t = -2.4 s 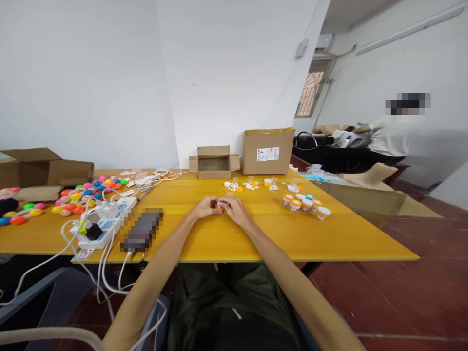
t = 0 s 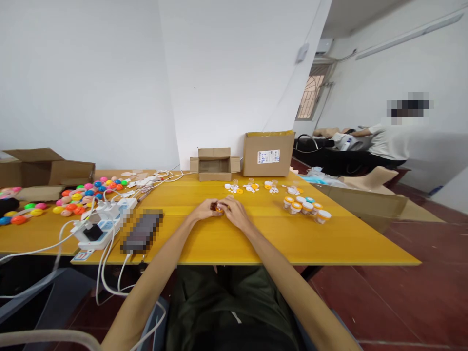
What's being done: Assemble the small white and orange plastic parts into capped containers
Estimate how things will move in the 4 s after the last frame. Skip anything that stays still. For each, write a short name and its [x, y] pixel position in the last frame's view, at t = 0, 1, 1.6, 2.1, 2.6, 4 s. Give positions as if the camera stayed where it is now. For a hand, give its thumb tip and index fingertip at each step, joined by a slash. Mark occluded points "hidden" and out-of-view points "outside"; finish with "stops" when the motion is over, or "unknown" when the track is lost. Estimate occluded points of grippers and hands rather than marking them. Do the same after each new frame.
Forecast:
left hand: [223, 215]/[220, 210] [224, 215]/[221, 210] [223, 205]/[222, 199] stops

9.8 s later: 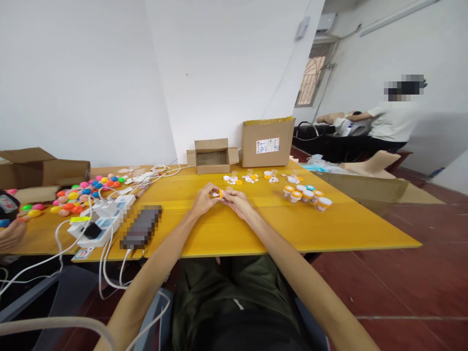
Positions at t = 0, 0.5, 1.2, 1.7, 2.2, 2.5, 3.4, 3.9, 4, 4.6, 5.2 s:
right hand: [219, 195]/[221, 194] [220, 195]/[222, 194] [219, 194]/[221, 193] [229, 188]/[225, 188] [227, 196]/[222, 191] [225, 190]/[222, 186] [221, 197]/[217, 196] stops

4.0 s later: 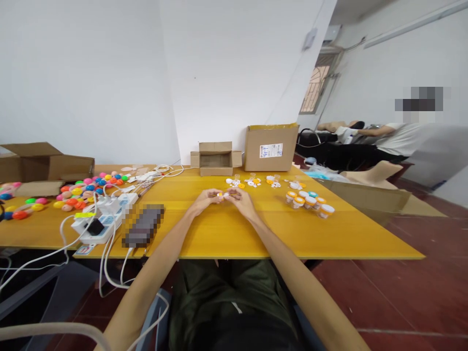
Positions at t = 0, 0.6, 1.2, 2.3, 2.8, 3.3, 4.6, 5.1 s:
right hand: [223, 197]/[224, 193] [221, 198]/[224, 195] [222, 196]/[225, 200] [224, 192]/[225, 201] [225, 190]/[230, 206] [223, 194]/[226, 201] [225, 190]/[231, 208] [226, 189]/[230, 205]

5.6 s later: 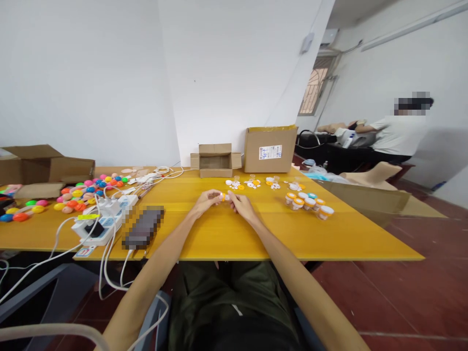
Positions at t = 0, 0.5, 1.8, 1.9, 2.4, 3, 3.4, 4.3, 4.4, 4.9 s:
white and orange plastic cap: [222, 197] [221, 197] [222, 198] [222, 197] [222, 197] [221, 197] [221, 197] [223, 199] [224, 200] [243, 205]
small clear plastic cup: [227, 198] [227, 198] [227, 199] [226, 198] [226, 199] [226, 198] [225, 199] [223, 204] [224, 205] [243, 210]
left hand: [224, 198]/[223, 196] [224, 202]/[223, 194] [225, 203]/[223, 194] [226, 204]/[223, 192] [227, 202]/[225, 194] [227, 201]/[224, 192] [226, 200]/[223, 193] [227, 210]/[225, 198] [227, 211]/[225, 197] [221, 208]/[223, 198]
right hand: [226, 190]/[229, 206] [226, 189]/[229, 205] [226, 191]/[227, 204] [226, 191]/[227, 204] [225, 191]/[227, 205] [224, 192]/[227, 205] [224, 192]/[226, 206] [221, 202]/[217, 192] [222, 204]/[216, 197] [239, 210]/[237, 206]

